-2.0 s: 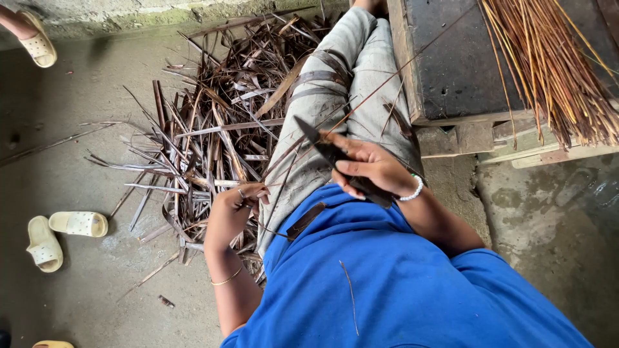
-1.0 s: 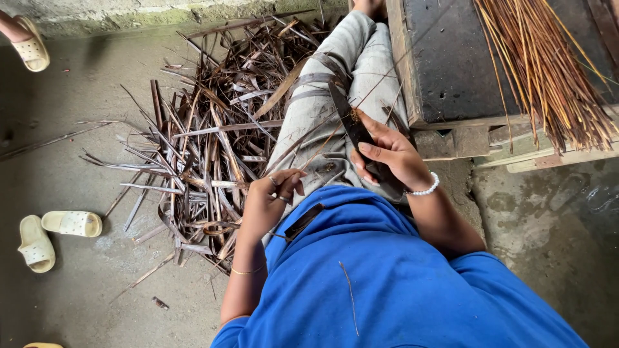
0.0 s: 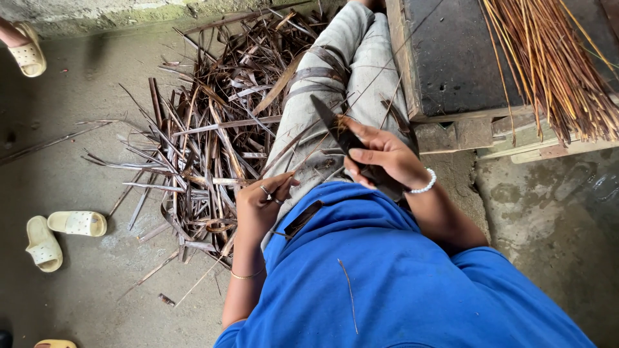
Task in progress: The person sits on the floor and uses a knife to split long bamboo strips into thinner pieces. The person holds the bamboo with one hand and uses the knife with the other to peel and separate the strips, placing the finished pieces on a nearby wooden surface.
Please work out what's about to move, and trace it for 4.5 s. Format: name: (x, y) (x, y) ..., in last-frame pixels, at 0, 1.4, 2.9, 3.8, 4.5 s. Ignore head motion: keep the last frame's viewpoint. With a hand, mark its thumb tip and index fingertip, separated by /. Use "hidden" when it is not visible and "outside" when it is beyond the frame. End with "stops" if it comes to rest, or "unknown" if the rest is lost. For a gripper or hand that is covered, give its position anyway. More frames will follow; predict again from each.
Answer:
dark-bladed knife: (350, 145) (369, 130) (353, 146) (369, 122) (346, 159)
thin reddish-brown stick: (305, 160) (277, 181) (250, 171) (314, 141) (296, 175)
left hand: (292, 181)/(295, 175) (261, 194)/(265, 191) (195, 206)/(198, 206) (269, 188)/(271, 188) (295, 185)/(311, 187)
right hand: (355, 155)/(339, 115) (374, 142)/(358, 101) (359, 157)/(339, 122) (371, 135)/(361, 102) (349, 168)/(329, 130)

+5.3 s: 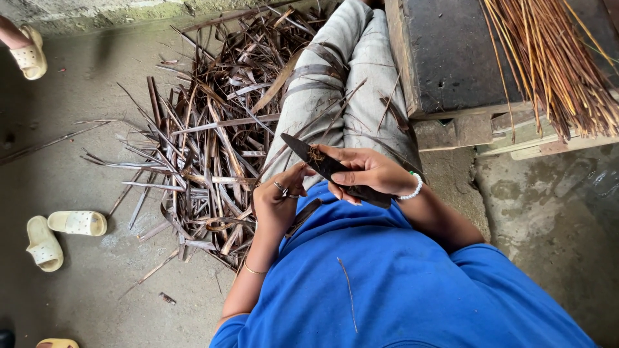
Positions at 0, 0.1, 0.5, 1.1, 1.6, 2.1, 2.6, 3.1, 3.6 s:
dark-bladed knife: (334, 171) (333, 169) (366, 145) (332, 174) (346, 160) (350, 145) (359, 121) hidden hidden
thin reddish-brown stick: (293, 181) (293, 181) (287, 190) (287, 187) (284, 185) (284, 183) (286, 188) (287, 198) (383, 106)
left hand: (304, 175)/(306, 166) (301, 175)/(303, 166) (298, 180)/(301, 172) (298, 178)/(299, 172) (294, 176)/(293, 171) (291, 177)/(291, 173) (294, 182)/(297, 181) (305, 186)/(308, 184) (223, 197)/(248, 175)
right hand: (338, 177)/(316, 145) (337, 177)/(316, 144) (360, 141)/(348, 105) (332, 180)/(308, 151) (346, 161)/(325, 129) (350, 148)/(334, 115) (363, 131)/(356, 98) (336, 166)/(323, 154) (442, 86)/(449, 66)

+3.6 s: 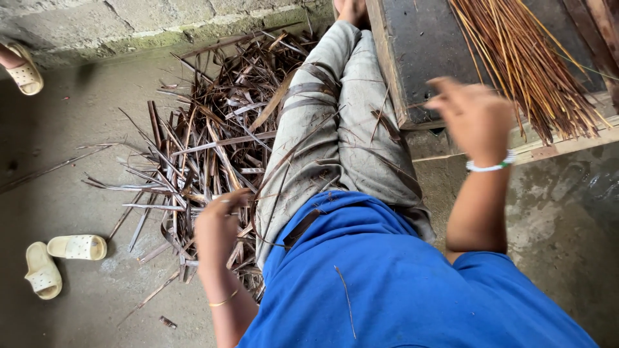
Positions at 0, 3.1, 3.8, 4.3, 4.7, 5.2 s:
dark-bladed knife: hidden hidden (322, 147) (311, 160) (298, 179) (303, 185)
long flat brown strip: hidden (554, 47) (258, 71) (254, 76) (279, 71) (299, 63)
left hand: (223, 214)/(246, 192) (286, 175)/(288, 160) (310, 166)/(308, 159) (274, 166)/(278, 159) (280, 172)/(284, 158) (295, 174)/(296, 177)
right hand: (426, 100)/(431, 82) outside (317, 138)/(309, 135) (311, 158)/(292, 138) (298, 178)/(275, 156) (305, 180)/(283, 170)

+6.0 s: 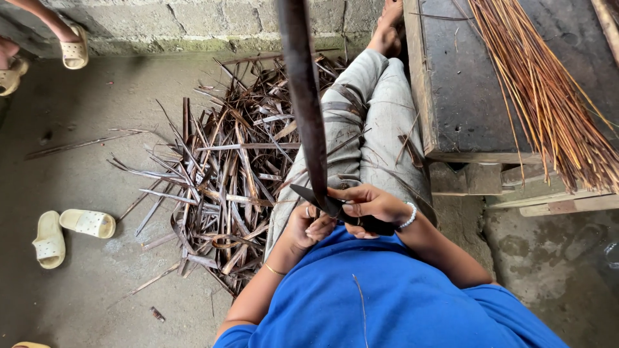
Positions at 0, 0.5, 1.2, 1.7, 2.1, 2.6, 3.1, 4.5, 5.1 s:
dark-bladed knife: (339, 209) (335, 198) (336, 199) (334, 204) (334, 201) (335, 201) (332, 193) (361, 154) (404, 144)
long flat brown strip: (304, 92) (331, 91) (319, 92) (388, 96) (381, 91) (394, 93) (472, 153) (393, 105) (411, 118)
left hand: (319, 208)/(315, 218) (320, 192)/(318, 200) (318, 192)/(322, 202) (317, 194)/(320, 204) (320, 191)/(326, 197) (313, 194)/(293, 181) (322, 194)/(293, 178) (297, 207)/(299, 199) (298, 214)/(301, 217)
right hand: (345, 206)/(325, 189) (338, 196)/(320, 178) (339, 198)/(322, 178) (335, 203)/(315, 178) (338, 202)/(317, 185) (339, 199)/(319, 194) (339, 195)/(326, 199) (373, 164)/(356, 153) (413, 153)/(394, 144)

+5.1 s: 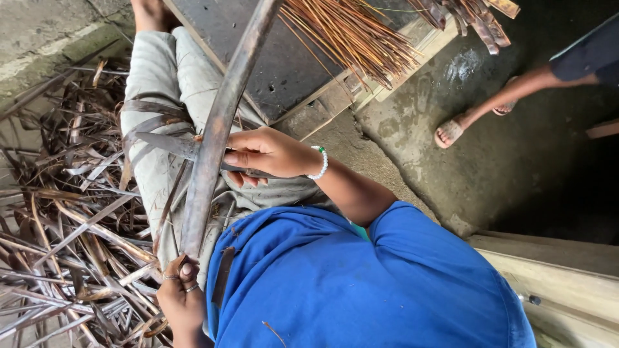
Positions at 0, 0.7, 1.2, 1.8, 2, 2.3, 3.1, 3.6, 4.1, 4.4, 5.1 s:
dark-bladed knife: (215, 156) (279, 102) (272, 107) (256, 138) (251, 153) (256, 160) (309, 88) (341, 62) (369, 62) (313, 90) (254, 158)
long flat brown strip: (222, 111) (258, 124) (259, 114) (261, 129) (266, 131) (269, 131) (260, 137) (251, 158) (215, 184) (207, 185) (203, 197)
left hand: (182, 267)/(190, 265) (156, 316)/(166, 299) (138, 288)/(127, 262) (193, 228)/(169, 215) (235, 220)/(205, 198) (216, 227)/(203, 204) (154, 270)/(158, 260) (98, 321)/(100, 317) outside (74, 327)/(76, 329) (111, 257)/(93, 246)
right hand: (228, 161)/(206, 161) (290, 115)/(272, 92) (283, 119)/(284, 124) (269, 146)/(246, 139) (264, 159)/(245, 160) (265, 163)/(251, 173) (316, 94)/(299, 73) (344, 71)/(343, 60) (376, 48)/(371, 24) (316, 95)/(301, 65) (261, 159)/(235, 141)

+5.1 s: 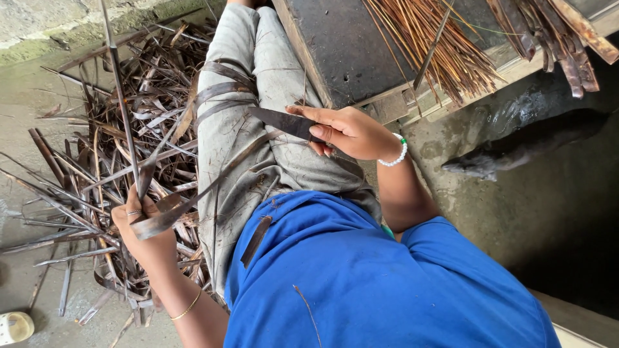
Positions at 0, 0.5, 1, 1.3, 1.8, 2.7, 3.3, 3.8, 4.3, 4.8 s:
dark-bladed knife: (305, 129) (301, 111) (305, 105) (374, 61) (443, 41) (397, 56) (447, 62) (279, 150) (252, 184) (262, 161)
long flat brown strip: (237, 162) (260, 160) (258, 174) (276, 156) (284, 141) (255, 128) (223, 134) (31, 112) (163, 106) (275, 102)
left hand: (144, 202)/(130, 188) (192, 200)/(192, 192) (197, 218)/(205, 197) (173, 246)/(179, 216) (151, 273)/(152, 256) (183, 305)/(160, 277) (174, 263)/(153, 225) (169, 207)/(159, 189) (223, 190)/(229, 181) (252, 191)/(253, 191)
right hand: (313, 131)/(289, 108) (292, 121)/(280, 87) (290, 126)/(291, 103) (348, 79)/(364, 60) (412, 37)/(460, 1) (376, 80)/(385, 41) (422, 73)/(469, 22) (279, 156)/(261, 140) (254, 184)/(228, 155) (259, 170)/(237, 144)

